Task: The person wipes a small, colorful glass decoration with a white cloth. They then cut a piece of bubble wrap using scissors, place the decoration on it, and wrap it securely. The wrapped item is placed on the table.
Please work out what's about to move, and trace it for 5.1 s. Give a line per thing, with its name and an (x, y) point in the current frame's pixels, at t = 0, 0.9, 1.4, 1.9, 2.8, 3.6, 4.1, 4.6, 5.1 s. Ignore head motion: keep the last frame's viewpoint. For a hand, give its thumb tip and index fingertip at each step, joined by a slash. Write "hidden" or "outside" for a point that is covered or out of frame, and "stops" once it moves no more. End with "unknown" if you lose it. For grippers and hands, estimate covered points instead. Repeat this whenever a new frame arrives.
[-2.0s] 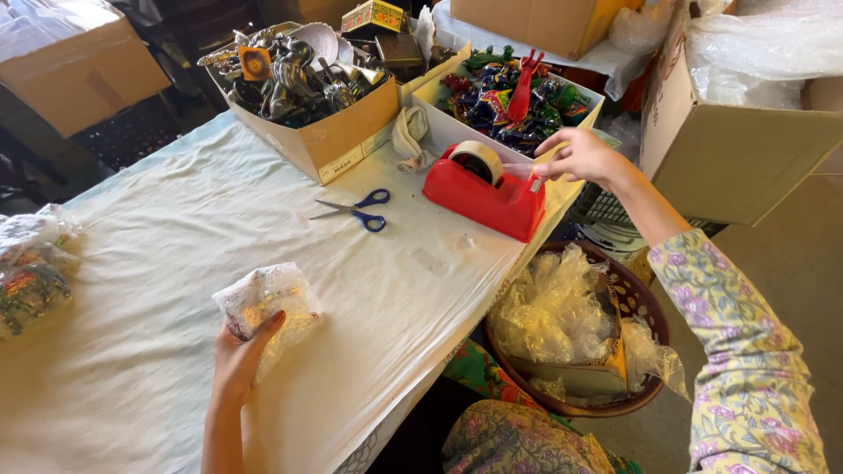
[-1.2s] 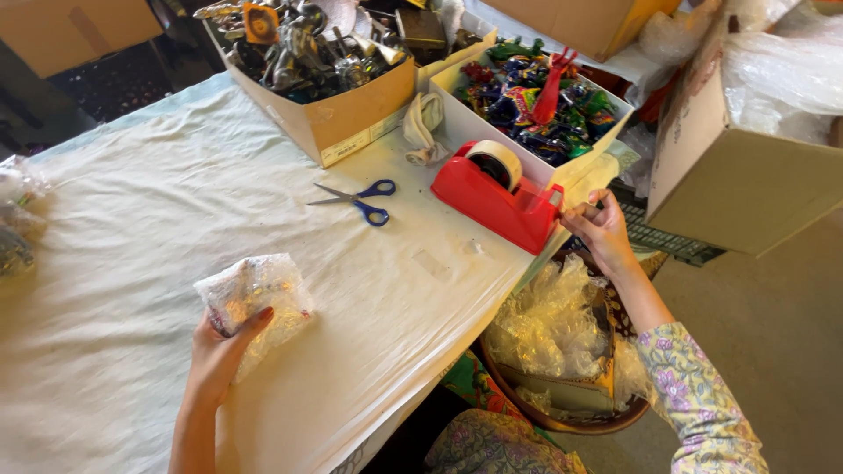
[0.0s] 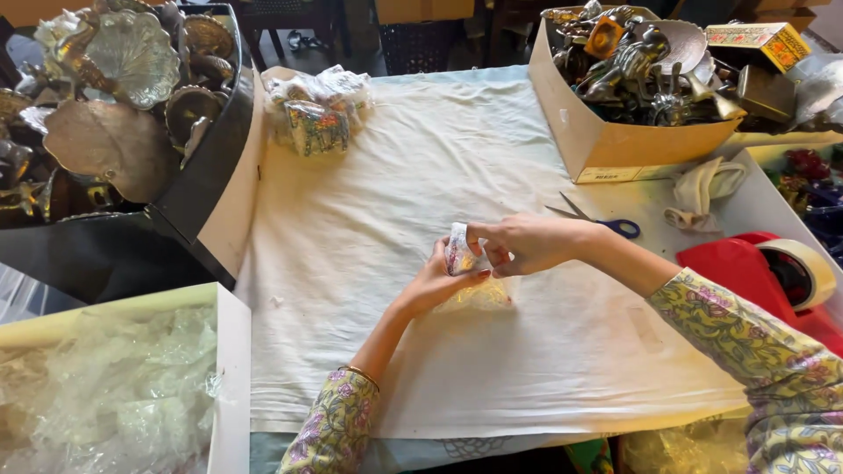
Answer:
bubble-wrapped painted figurine: (472, 270) (476, 272) (472, 262) (472, 258) (483, 265) (450, 245) (460, 244) (477, 243) (471, 235)
left hand: (483, 273)/(466, 242) (491, 286)/(468, 244) (481, 274)/(463, 239) (478, 269)/(467, 236) (474, 274)/(506, 264) (457, 236)/(459, 230) (470, 243)/(473, 236) (484, 256)/(481, 238) (448, 234)/(466, 239)
right hand: (495, 274)/(479, 252) (486, 276)/(475, 243) (505, 308)/(486, 265) (495, 306)/(479, 256) (524, 232)/(497, 251) (504, 250)/(533, 203) (500, 238)/(496, 205) (509, 235)/(502, 217) (517, 228)/(505, 215)

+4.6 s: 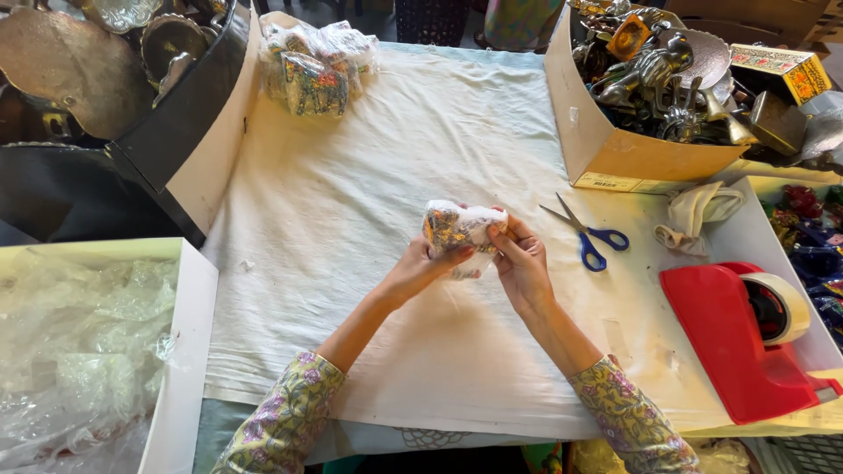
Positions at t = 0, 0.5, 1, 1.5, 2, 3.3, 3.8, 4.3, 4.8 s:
bubble-wrapped painted figurine: (462, 234) (457, 225) (447, 236) (468, 246) (463, 245) (341, 95) (342, 108) (346, 104) (345, 95)
left hand: (467, 248)/(468, 230) (434, 220)/(452, 229) (441, 246)/(430, 242) (464, 261)/(447, 241) (457, 261)/(444, 241) (327, 102)/(313, 77) (326, 105)/(321, 86) (341, 97)/(320, 76) (374, 106)/(302, 78)
right hand: (496, 230)/(492, 211) (506, 225)/(496, 209) (481, 262)/(473, 239) (484, 280)/(484, 228) (501, 238)/(493, 215) (478, 255)/(484, 216) stops

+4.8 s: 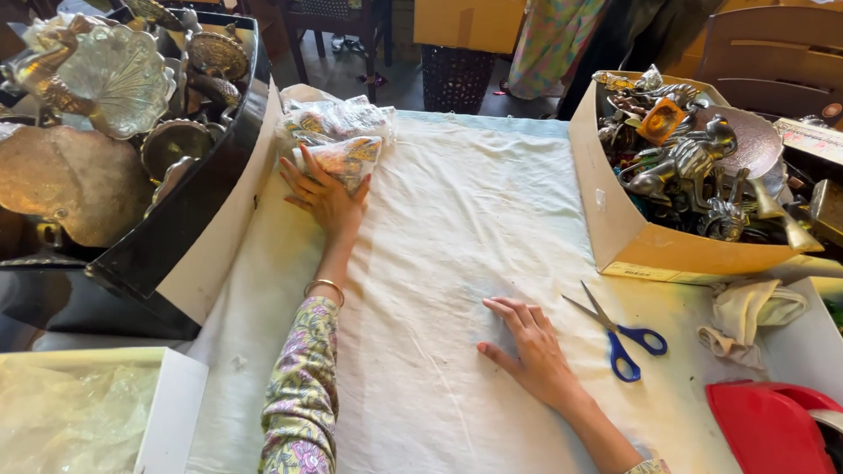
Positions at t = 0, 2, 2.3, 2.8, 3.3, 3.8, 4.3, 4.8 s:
right hand: (479, 346)/(486, 300) (474, 329)/(477, 307) (489, 330)/(491, 311) (584, 309)/(592, 289) outside outside outside (820, 287)/outside

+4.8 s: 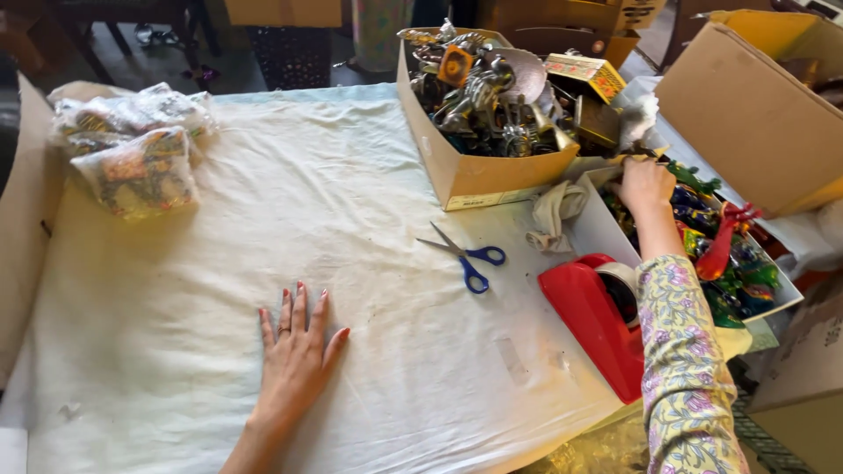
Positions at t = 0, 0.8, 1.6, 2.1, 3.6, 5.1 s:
small green and red figurine: hidden hidden (440, 211) (327, 283) (346, 305) (351, 288)
white wiping cloth: (556, 215) (556, 215) (556, 215) (556, 215) (406, 258) (380, 273)
left hand: (345, 331)/(321, 290) (347, 335)/(321, 294) (343, 314)/(339, 282) (300, 300)/(311, 291) (346, 322)/(334, 291) (336, 315)/(328, 290)
right hand: (607, 185)/(630, 169) (626, 180)/(635, 175) (478, 194)/(470, 193) (371, 285)/(361, 272) (437, 234)/(424, 230) (402, 241)/(371, 242)

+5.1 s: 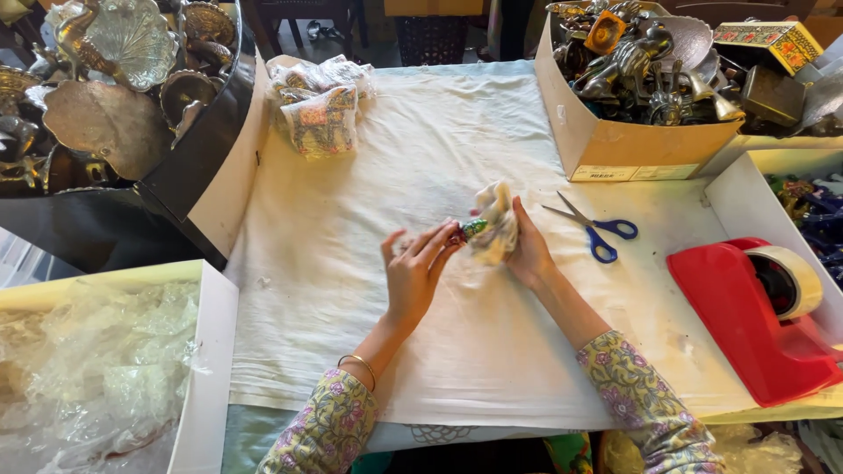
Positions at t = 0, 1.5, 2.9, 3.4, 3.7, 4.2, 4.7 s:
small green and red figurine: (469, 230) (456, 240) (457, 257) (457, 237) (460, 237) (459, 243) (460, 231)
white wiping cloth: (495, 221) (480, 231) (489, 240) (487, 238) (491, 222) (495, 248) (494, 248)
left hand: (456, 246)/(453, 223) (473, 271)/(433, 205) (448, 243)/(450, 229) (444, 241)/(439, 227) (446, 242)/(441, 230) (453, 248)/(448, 234) (461, 247)/(445, 219)
right hand: (518, 198)/(489, 197) (473, 235)/(460, 225) (469, 239)/(476, 230) (471, 239)/(473, 224) (481, 230)/(496, 226) (475, 233)/(477, 231) (503, 216)/(475, 219)

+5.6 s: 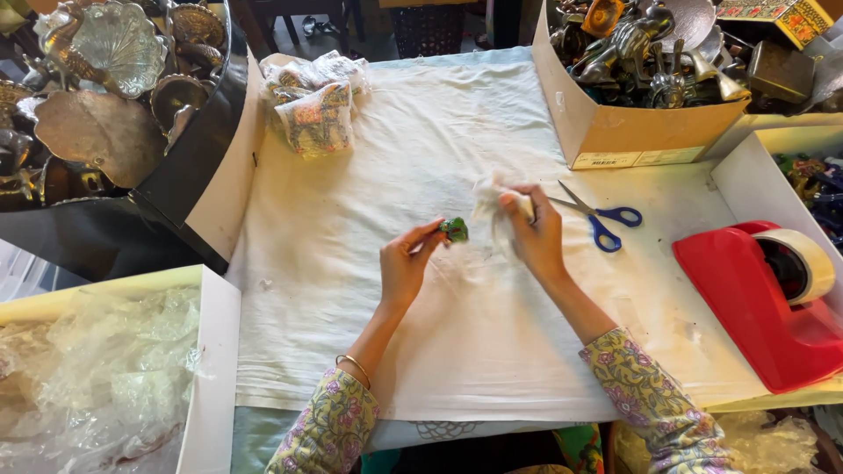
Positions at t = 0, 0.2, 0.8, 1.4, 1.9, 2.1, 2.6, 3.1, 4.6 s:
small green and red figurine: (453, 230) (446, 231) (456, 235) (455, 250) (466, 266) (452, 258) (441, 255) (439, 257) (450, 245)
white wiping cloth: (498, 211) (490, 216) (483, 215) (455, 230) (476, 220) (461, 237) (454, 242) (456, 248) (476, 243)
left hand: (440, 236)/(440, 219) (432, 233)/(434, 219) (444, 241)/(447, 228) (432, 236)/(440, 225) (487, 291)/(449, 214) (469, 275)/(430, 210) (464, 267)/(429, 213) (462, 271)/(435, 218) (460, 264)/(432, 221)
right hand: (498, 205)/(500, 196) (490, 234)/(496, 192) (469, 231)/(481, 211) (478, 244)/(450, 230) (494, 231)/(470, 217) (486, 243)/(457, 235) (482, 247)/(449, 239) (479, 251)/(458, 251) (493, 247)/(477, 247)

